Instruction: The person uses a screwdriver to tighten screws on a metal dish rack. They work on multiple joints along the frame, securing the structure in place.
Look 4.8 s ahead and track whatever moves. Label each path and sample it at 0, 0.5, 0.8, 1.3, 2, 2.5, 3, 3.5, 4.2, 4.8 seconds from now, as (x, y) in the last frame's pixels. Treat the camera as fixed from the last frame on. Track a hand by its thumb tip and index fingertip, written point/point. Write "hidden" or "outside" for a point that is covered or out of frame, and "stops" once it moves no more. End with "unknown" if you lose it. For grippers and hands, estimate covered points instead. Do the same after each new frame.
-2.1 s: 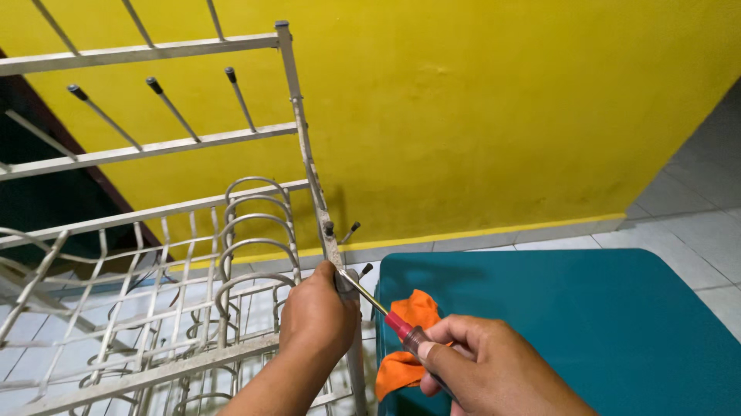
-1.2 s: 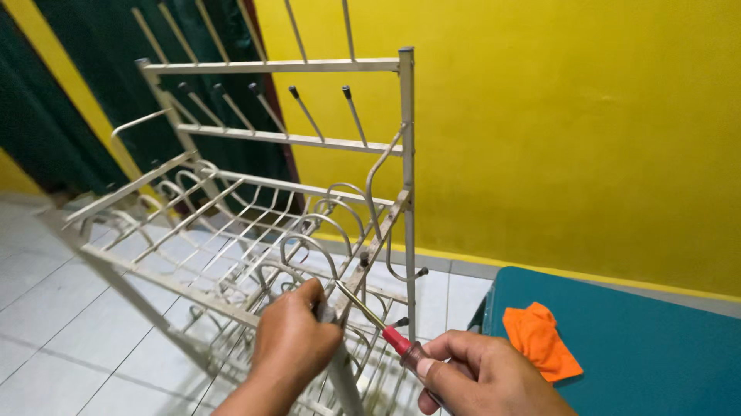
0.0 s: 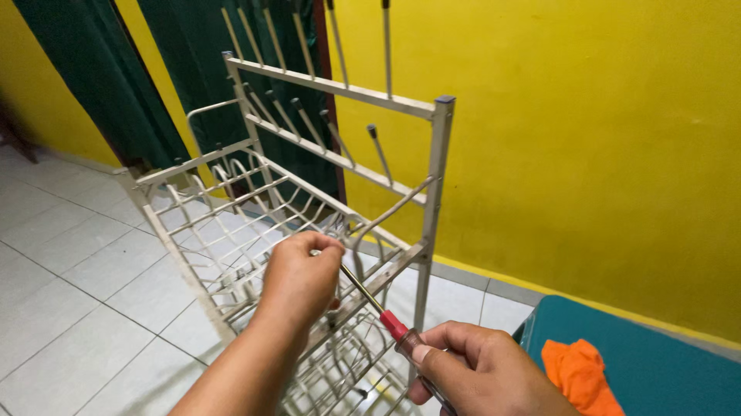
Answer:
screwdriver with clear and red handle: (396, 327) (478, 265) (481, 252) (473, 251) (476, 245) (500, 184) (494, 183) (494, 186) (509, 164) (518, 157)
small metal screw: hidden hidden hidden (407, 258) (423, 215) (438, 174) (439, 162) (466, 151) (465, 149) (460, 149)
left hand: (339, 249)/(344, 254) (408, 227)/(415, 231) (407, 236)/(414, 228) (397, 237)/(403, 236) (407, 225)/(412, 225) (418, 134)/(418, 138) (454, 149)/(434, 136) (490, 144)/(471, 131) (487, 143)/(466, 146) (477, 145)/(460, 140)
right hand: (418, 347)/(419, 361) (503, 290)/(492, 292) (503, 263)/(494, 274) (492, 261)/(481, 271) (498, 255)/(489, 262) (533, 197)/(513, 205) (527, 196)/(508, 204) (525, 198)/(509, 209) (547, 172)/(529, 204) (570, 152)/(523, 162)

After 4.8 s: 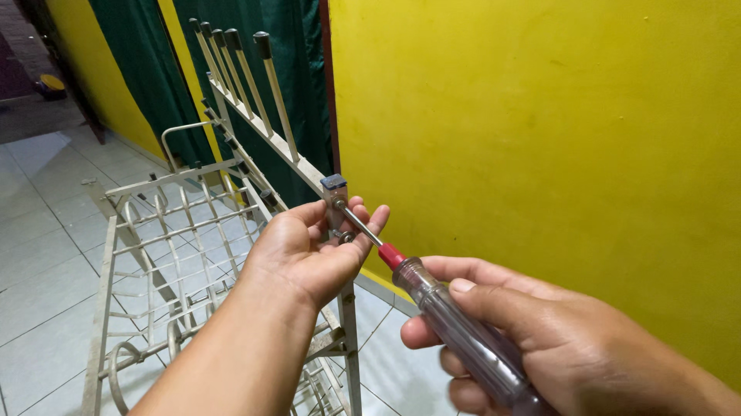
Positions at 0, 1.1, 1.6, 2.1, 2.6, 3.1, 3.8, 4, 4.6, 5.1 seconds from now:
screwdriver with clear and red handle: (404, 269) (393, 286) (398, 283) (389, 284) (390, 281) (390, 280) (396, 275) (393, 278) stops
left hand: (355, 240)/(360, 221) (329, 213)/(341, 201) (326, 210)/(340, 201) (325, 205)/(341, 197) stops
right hand: (465, 283)/(422, 272) (426, 292)/(422, 306) (426, 301)/(429, 309) (420, 303)/(418, 312) (427, 290)/(424, 306) (427, 299)/(428, 306) (419, 321)/(425, 304) (442, 293)/(432, 304) (429, 303)/(422, 315) (429, 298)/(422, 301)

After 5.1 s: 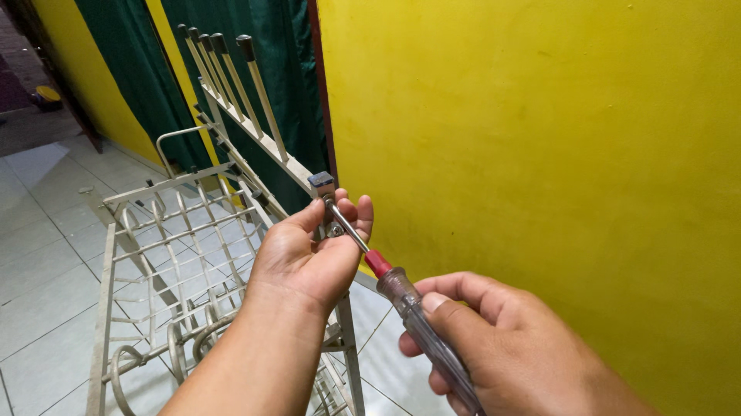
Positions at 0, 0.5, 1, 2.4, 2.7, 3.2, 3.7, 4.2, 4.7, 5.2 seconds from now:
screwdriver with clear and red handle: (388, 277) (391, 275) (399, 271) stops
left hand: (319, 201)/(332, 195) (318, 201)/(335, 192) (340, 210)/(346, 195) (357, 240)/(360, 223) (357, 238)/(364, 221) (351, 245)/(355, 226) (365, 240)/(361, 213) (354, 236)/(360, 220) (358, 236)/(362, 222) (352, 242)/(353, 224)
right hand: (424, 294)/(418, 298) (428, 298)/(430, 293) (419, 321)/(425, 293) (418, 310)/(420, 280) (417, 317)/(429, 283) (419, 308)/(426, 298) (424, 319)/(427, 288) (423, 318)/(432, 292) (425, 321)/(427, 286) (419, 329)/(428, 298)

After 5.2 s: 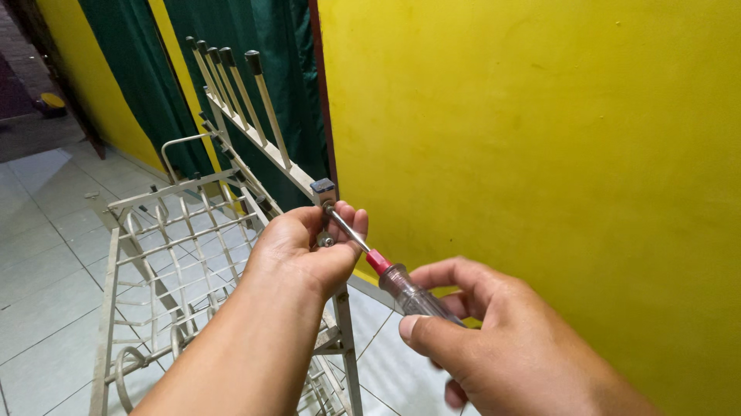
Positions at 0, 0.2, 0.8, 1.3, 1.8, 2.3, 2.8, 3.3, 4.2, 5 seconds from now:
screwdriver with clear and red handle: (389, 273) (390, 272) (391, 280) (405, 295) (411, 328) (406, 373) (395, 360) (383, 342) (385, 346) (387, 352)
small metal screw: (325, 240) (325, 240) (326, 239) (333, 247) (339, 287) (333, 322) (325, 333) (331, 326) (336, 318) (339, 320)
small metal screw: (329, 209) (327, 210) (329, 212) (334, 216) (337, 257) (340, 311) (329, 314) (321, 316) (328, 309) hidden
left hand: (347, 245)/(349, 229) (349, 241)/(349, 229) (351, 247)/(344, 224) (362, 252)/(352, 229) (331, 255)/(346, 251) (318, 312)/(323, 301) (323, 307)/(331, 301) (320, 298)/(326, 293) (327, 296)/(335, 290) (328, 296)/(339, 292)
right hand: (411, 329)/(421, 301) (418, 284)/(419, 282) (402, 329)/(416, 301) (427, 352)/(435, 312) (438, 383)/(435, 349) (437, 412)/(430, 393) (411, 377)/(412, 387) (400, 352)/(396, 374) (395, 363)/(399, 385) (389, 384)/(406, 362)

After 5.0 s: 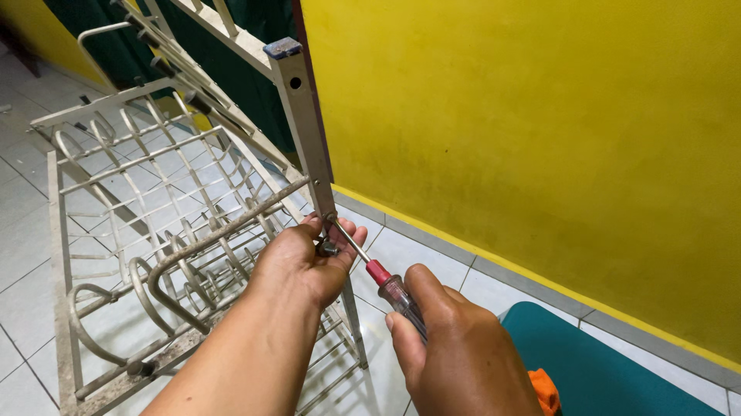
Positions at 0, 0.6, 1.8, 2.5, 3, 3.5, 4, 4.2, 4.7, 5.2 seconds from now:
screwdriver with clear and red handle: (387, 283) (381, 285) (383, 281) (391, 280) (394, 295) (477, 364) outside outside outside outside
small metal screw: (328, 248) (324, 250) (323, 240) (328, 250) (332, 258) (439, 347) (518, 410) outside hidden hidden
left hand: (312, 223)/(324, 218) (312, 215)/(326, 209) (311, 196)/(326, 197) (308, 199)/(326, 215) (326, 229)/(336, 227) (431, 332)/(435, 326) (510, 400)/(511, 386) (539, 413)/(548, 404) outside/(563, 407) (549, 411)/(556, 401)
right hand: (391, 318)/(409, 293) (400, 313)/(392, 326) (397, 302)/(383, 328) (410, 294)/(394, 319) (419, 304)/(392, 334) (484, 388)/(471, 410) outside outside outside outside

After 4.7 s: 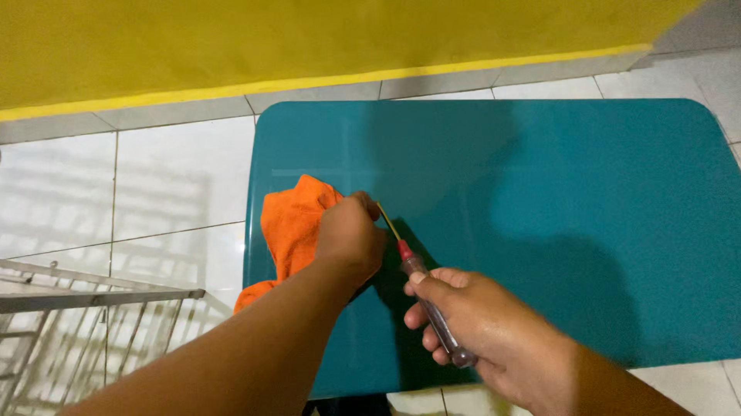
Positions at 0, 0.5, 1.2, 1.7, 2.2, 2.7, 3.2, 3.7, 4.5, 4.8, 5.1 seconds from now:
screwdriver with clear and red handle: (411, 261) (428, 264) (359, 276) outside hidden hidden hidden hidden hidden hidden hidden
left hand: (373, 229)/(372, 214) (367, 224)/(371, 208) (267, 182)/(288, 185) outside unknown
right hand: (416, 278)/(410, 303) (435, 281)/(425, 301) (358, 300)/(364, 324) outside unknown

